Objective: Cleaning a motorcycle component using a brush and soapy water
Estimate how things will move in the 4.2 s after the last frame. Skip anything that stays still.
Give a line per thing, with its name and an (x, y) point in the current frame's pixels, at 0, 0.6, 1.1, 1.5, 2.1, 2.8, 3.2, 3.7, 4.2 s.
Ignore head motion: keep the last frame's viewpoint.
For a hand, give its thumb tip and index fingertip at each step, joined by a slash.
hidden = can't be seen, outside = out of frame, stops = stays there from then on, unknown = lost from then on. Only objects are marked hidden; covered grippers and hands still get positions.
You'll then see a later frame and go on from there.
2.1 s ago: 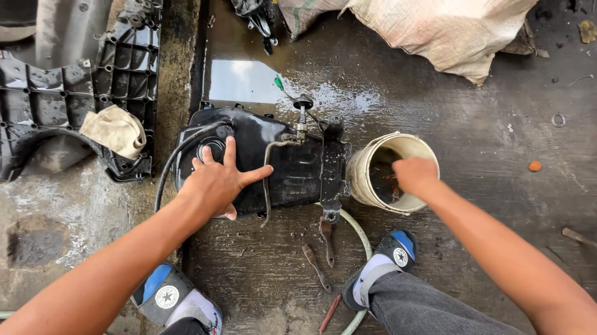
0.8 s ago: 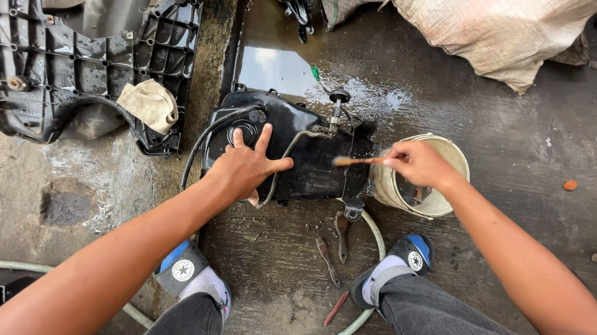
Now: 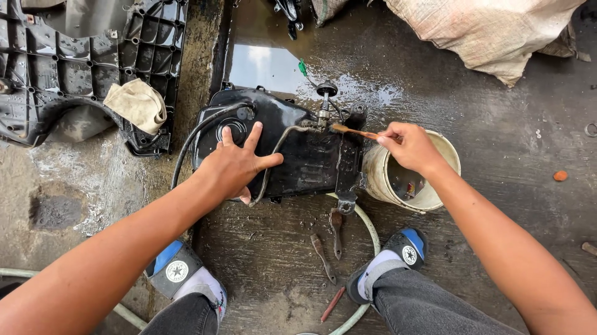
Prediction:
orange toothbrush: (360, 133) (347, 143) (344, 154) (341, 165) (360, 148) (352, 181) (367, 165) (345, 181) (334, 171)
right hand: (382, 143)/(383, 141) (364, 161)/(360, 163) (356, 176)/(359, 180) (354, 188)/(355, 190) (375, 168)/(381, 169) (364, 207)/(371, 209) (393, 158)/(395, 158) (359, 162)/(364, 167) (356, 161)/(356, 167)

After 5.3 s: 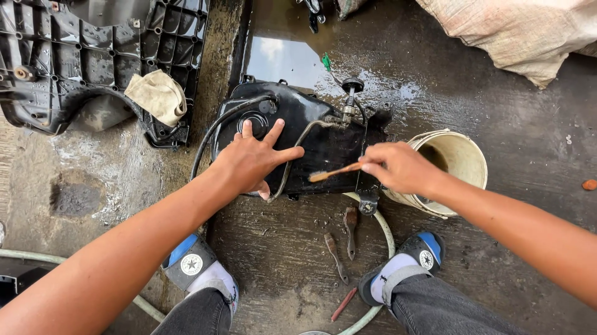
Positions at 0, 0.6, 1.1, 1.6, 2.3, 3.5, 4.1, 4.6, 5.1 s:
orange toothbrush: (340, 171) (366, 159) (431, 176) (416, 146) (360, 166) (367, 129) (355, 118) stops
right hand: (367, 163)/(367, 171) (392, 161)/(391, 162) (448, 184)/(453, 177) (445, 145)/(448, 142) (381, 162)/(384, 163) (389, 138)/(391, 137) (377, 130)/(381, 134) (376, 135)/(379, 139) (383, 125)/(385, 125)

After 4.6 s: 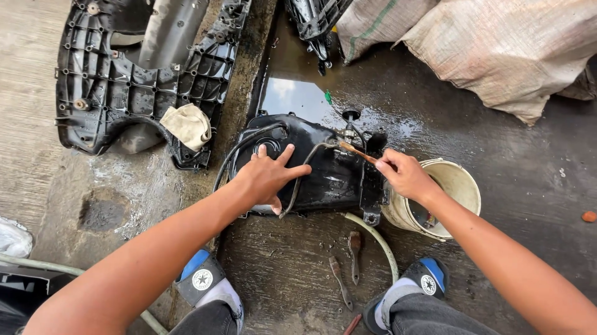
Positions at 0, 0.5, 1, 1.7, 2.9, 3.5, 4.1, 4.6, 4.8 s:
orange toothbrush: (362, 154) (364, 151) (366, 145) (351, 133) (458, 142) (333, 157) (337, 164) (328, 196) (330, 178)
left hand: (274, 211)/(311, 165) (274, 211)/(310, 165) (274, 210)/(310, 163) (273, 210)/(308, 161) (279, 211)/(315, 163) (275, 207)/(313, 161) (275, 208)/(310, 146) (273, 210)/(313, 159) (273, 211)/(312, 161)
right hand: (379, 166)/(382, 170) (385, 157)/(387, 157) (383, 154)/(386, 156) (376, 139)/(384, 145) (490, 142)/(489, 144) (359, 169)/(352, 166) (363, 169)/(362, 170) (348, 188)/(354, 195) (350, 170)/(357, 173)

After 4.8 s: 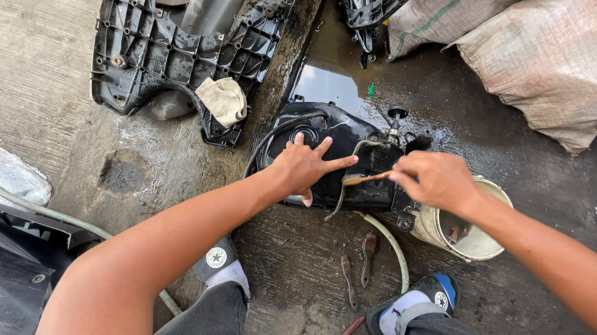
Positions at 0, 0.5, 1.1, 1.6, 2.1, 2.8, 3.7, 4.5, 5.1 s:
orange toothbrush: (371, 178) (384, 146) (414, 157) (410, 144) (400, 142) (499, 211) (471, 194) (450, 180) (464, 183)
left hand: (305, 201)/(355, 157) (306, 201)/(358, 160) (308, 201)/(358, 165) (308, 204)/(358, 166) (306, 202)/(356, 167) (302, 198)/(355, 168) (330, 208)/(355, 163) stops
right hand: (396, 173)/(402, 177) (411, 153)/(418, 157) (439, 167)/(443, 169) (436, 146)/(446, 164) (428, 145)/(436, 147) (549, 227)/(533, 220) (499, 206)/(495, 195) (477, 199)/(472, 198) (488, 195)/(487, 199)

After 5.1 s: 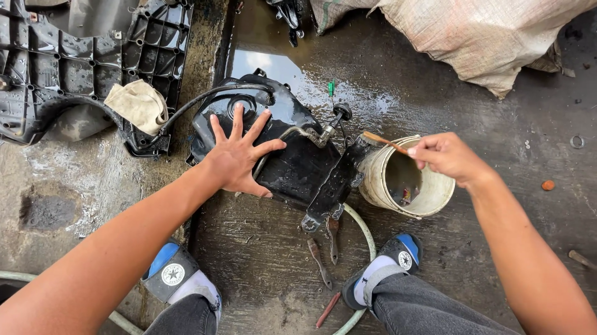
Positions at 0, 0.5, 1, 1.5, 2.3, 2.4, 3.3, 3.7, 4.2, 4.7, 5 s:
orange toothbrush: (391, 144) (383, 158) (373, 153) (367, 162) (362, 169) (358, 170) (351, 199) (361, 182) (366, 184) (372, 162) (360, 174)
right hand: (413, 152)/(412, 156) (409, 158)/(409, 159) (401, 156)/(405, 159) (391, 175)/(392, 176) (377, 187)/(373, 197) (372, 188)/(370, 198) (369, 209)/(372, 221) (368, 204)/(369, 210) (378, 206)/(384, 211) (395, 156)/(394, 153) (378, 165)/(379, 160)

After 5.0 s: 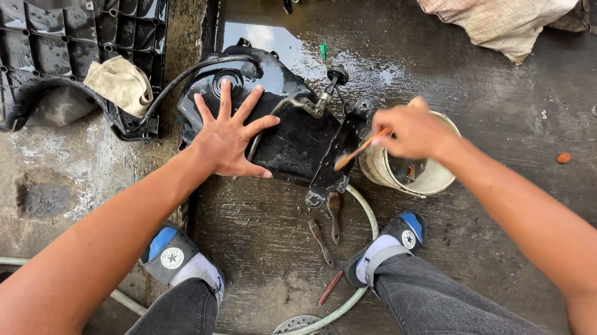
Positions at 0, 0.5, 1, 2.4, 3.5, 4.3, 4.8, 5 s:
orange toothbrush: (359, 151) (348, 155) (349, 178) (407, 161) (333, 186) (363, 142) (360, 180) (361, 198)
right hand: (379, 141)/(380, 135) (371, 152)/(375, 153) (369, 169)/(374, 168) (420, 163)/(418, 159) (358, 194)/(358, 200) (386, 157)/(387, 156) (386, 188)/(388, 187) (386, 195)/(388, 193)

